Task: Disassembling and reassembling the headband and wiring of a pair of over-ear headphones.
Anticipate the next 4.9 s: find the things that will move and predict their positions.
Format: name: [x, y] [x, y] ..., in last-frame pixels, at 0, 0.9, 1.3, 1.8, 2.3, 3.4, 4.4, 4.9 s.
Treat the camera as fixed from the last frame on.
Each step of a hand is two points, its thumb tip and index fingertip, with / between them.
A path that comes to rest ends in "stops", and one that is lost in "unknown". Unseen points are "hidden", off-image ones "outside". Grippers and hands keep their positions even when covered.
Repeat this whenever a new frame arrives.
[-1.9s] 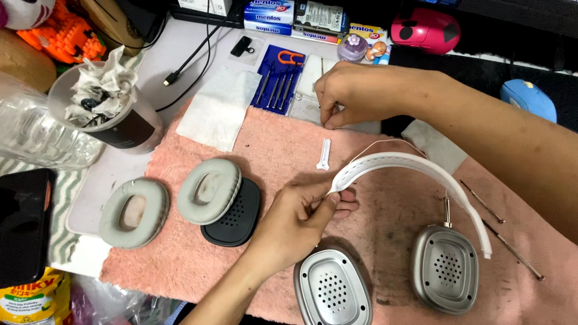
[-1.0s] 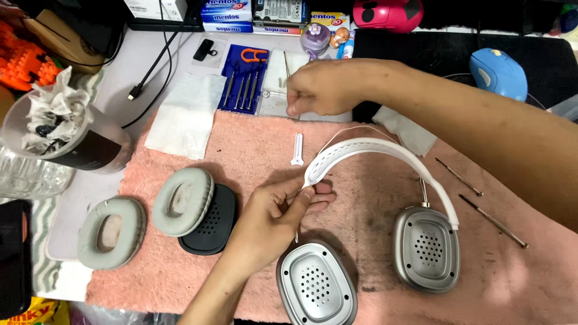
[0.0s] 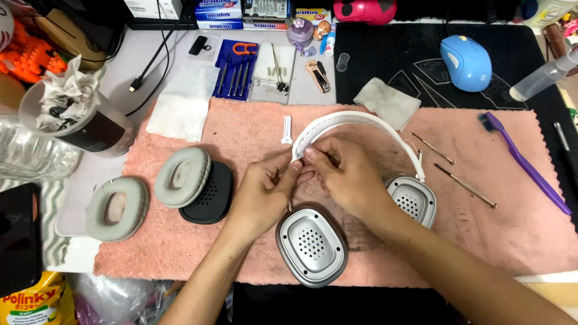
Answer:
headphones with white headband and silver ear cups: [332, 121] [327, 121] [322, 107] [323, 113] [321, 110] [312, 113] [317, 115] [311, 114]
left hand: [308, 164]/[322, 154] [302, 161]/[315, 145] [299, 157]/[312, 143] [305, 156]/[318, 143] [301, 154]/[317, 140] [299, 154]/[317, 144] [301, 160]/[316, 149] [299, 160]/[317, 149]
right hand: [312, 150]/[309, 160] [299, 151]/[306, 152] [303, 148]/[317, 147] [303, 144]/[317, 144] [298, 146]/[313, 143] [292, 144]/[305, 137] [298, 151]/[310, 140] [323, 144]/[315, 140]

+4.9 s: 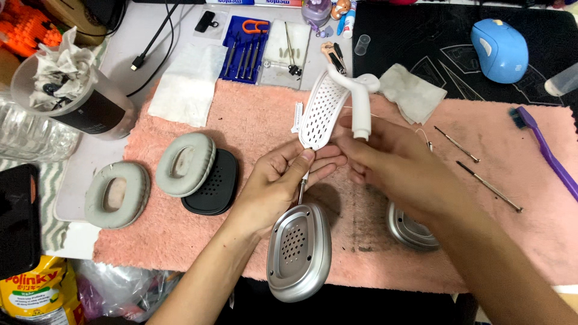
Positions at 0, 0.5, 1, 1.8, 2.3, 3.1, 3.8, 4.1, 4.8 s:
headphones with white headband and silver ear cups: [327, 101] [321, 101] [323, 104] [327, 98] [327, 98] [333, 98] [338, 100] [337, 96] [343, 101]
larger metal precision screwdriver: [490, 187] [490, 187] [506, 170] [329, 144] [328, 144] [327, 148] [328, 150] [331, 149] [334, 151]
right hand: [340, 135]/[330, 131] [517, 196]/[519, 190] [494, 181]/[489, 156] [352, 141]/[344, 143] [359, 141]/[345, 142] [388, 137]/[352, 148] [332, 149]/[348, 156] [327, 164]/[338, 142] [344, 147]/[352, 153]

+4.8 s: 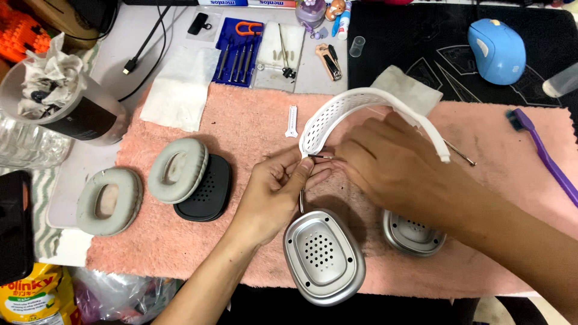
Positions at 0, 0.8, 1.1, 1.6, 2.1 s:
headphones with white headband and silver ear cups: [338, 107] [348, 109] [351, 111] [350, 111] [364, 119]
larger metal precision screwdriver: [329, 158] [335, 163] [342, 163] [364, 173] hidden
left hand: [312, 161]/[330, 150] [318, 164]/[335, 153] [320, 167]/[336, 154] [316, 162]/[333, 149] [326, 155]/[338, 153]
right hand: [338, 155]/[346, 159] [339, 171]/[343, 166] [343, 164]/[341, 169] [352, 170]/[363, 189] [491, 223]/[485, 217]

